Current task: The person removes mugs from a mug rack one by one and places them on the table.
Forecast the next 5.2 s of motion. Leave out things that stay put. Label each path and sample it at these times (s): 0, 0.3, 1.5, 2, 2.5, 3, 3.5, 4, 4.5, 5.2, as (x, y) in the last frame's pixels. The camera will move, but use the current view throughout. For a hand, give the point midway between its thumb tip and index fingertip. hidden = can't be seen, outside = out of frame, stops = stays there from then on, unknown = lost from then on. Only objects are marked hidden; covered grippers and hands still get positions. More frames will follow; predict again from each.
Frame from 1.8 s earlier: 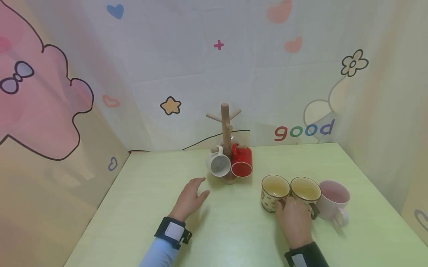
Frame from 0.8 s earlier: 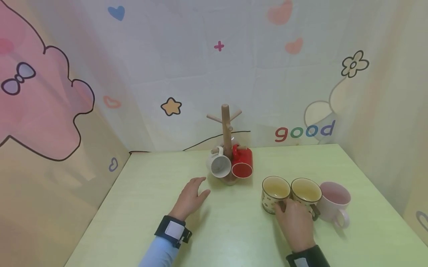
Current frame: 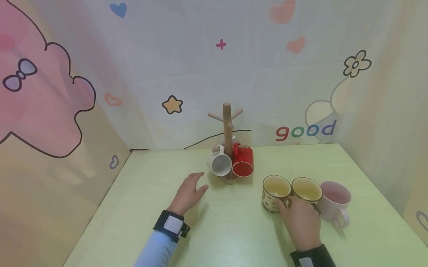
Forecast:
white mug: (220, 163) (220, 163) (220, 163) (220, 163) (221, 163) (222, 162) (220, 163) (214, 166) (212, 169) (226, 188)
left hand: (209, 176) (209, 175) (211, 167) (216, 165) (221, 162) (221, 162) (221, 164) (216, 167) (218, 170) (229, 184)
right hand: (280, 200) (281, 199) (259, 171) (252, 173) (251, 172) (251, 171) (251, 172) (250, 173) (252, 173) (249, 177)

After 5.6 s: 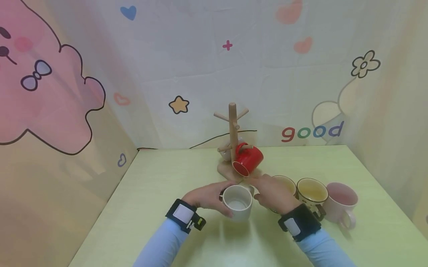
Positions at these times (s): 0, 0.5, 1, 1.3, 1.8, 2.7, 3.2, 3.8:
white mug: (237, 202) (236, 210) (233, 205) (234, 197) (240, 183) (302, 157) (352, 156) (374, 179)
left hand: (239, 196) (237, 203) (232, 195) (230, 188) (230, 180) (211, 181) (204, 184) (206, 185)
right hand: (249, 188) (247, 202) (248, 200) (249, 197) (253, 191) (307, 170) (353, 170) (376, 194)

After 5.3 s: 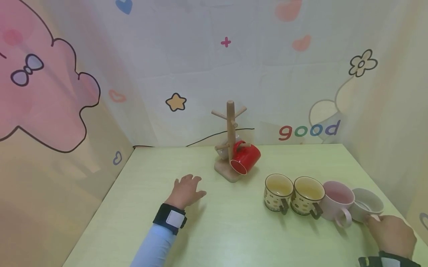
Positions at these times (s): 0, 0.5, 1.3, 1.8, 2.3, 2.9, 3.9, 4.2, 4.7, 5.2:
left hand: (207, 183) (206, 182) (206, 175) (208, 163) (212, 151) (215, 129) (220, 119) (219, 121) (219, 124) (220, 126)
right hand: (364, 218) (364, 217) (368, 193) (318, 165) (262, 152) (240, 139) (236, 134) (242, 132) (245, 129) (247, 126)

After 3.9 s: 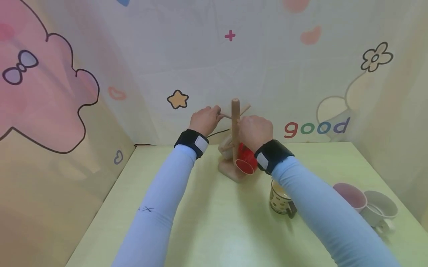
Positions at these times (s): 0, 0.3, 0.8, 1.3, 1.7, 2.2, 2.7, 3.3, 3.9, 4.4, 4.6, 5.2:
grey-beige mug: (227, 148) (225, 149) (224, 150) (223, 153) (222, 154) (223, 156) stops
left hand: (224, 118) (223, 120) (223, 122) (224, 125) (225, 128) (228, 129) (230, 130) (232, 131) (229, 133) (216, 137) (212, 140) (212, 151)
right hand: (241, 133) (248, 132) (251, 128) (252, 125) (253, 123) (254, 122) (255, 120) (255, 118) (263, 125) (260, 139) (259, 148) (259, 169)

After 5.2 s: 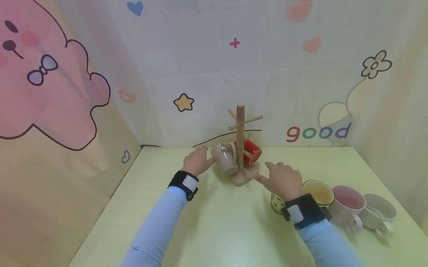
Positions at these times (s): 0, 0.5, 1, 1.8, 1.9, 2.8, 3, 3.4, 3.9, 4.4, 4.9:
grey-beige mug: (225, 159) (225, 159) (225, 159) (225, 159) (225, 159) (221, 156) (217, 154) (212, 152) (208, 153) (213, 157) (226, 161)
left hand: (216, 152) (216, 157) (220, 158) (225, 156) (226, 155) (221, 152) (219, 150) (213, 147) (209, 148) (214, 151) (225, 156)
right hand: (261, 170) (257, 175) (257, 176) (259, 177) (259, 177) (260, 178) (259, 178) (259, 178) (258, 178) (256, 177) (251, 174)

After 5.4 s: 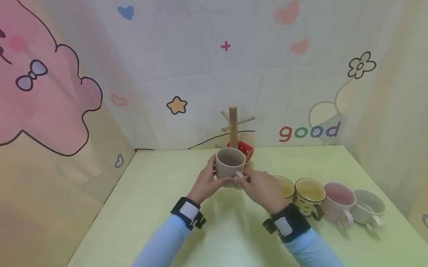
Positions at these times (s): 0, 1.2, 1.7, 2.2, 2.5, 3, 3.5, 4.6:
grey-beige mug: (230, 166) (234, 174) (240, 179) (244, 185) (246, 191) stops
left hand: (229, 163) (233, 171) (227, 172) unknown
right hand: (239, 177) (238, 187) (243, 190) (247, 197) (249, 202) (249, 203) (250, 203) (254, 194)

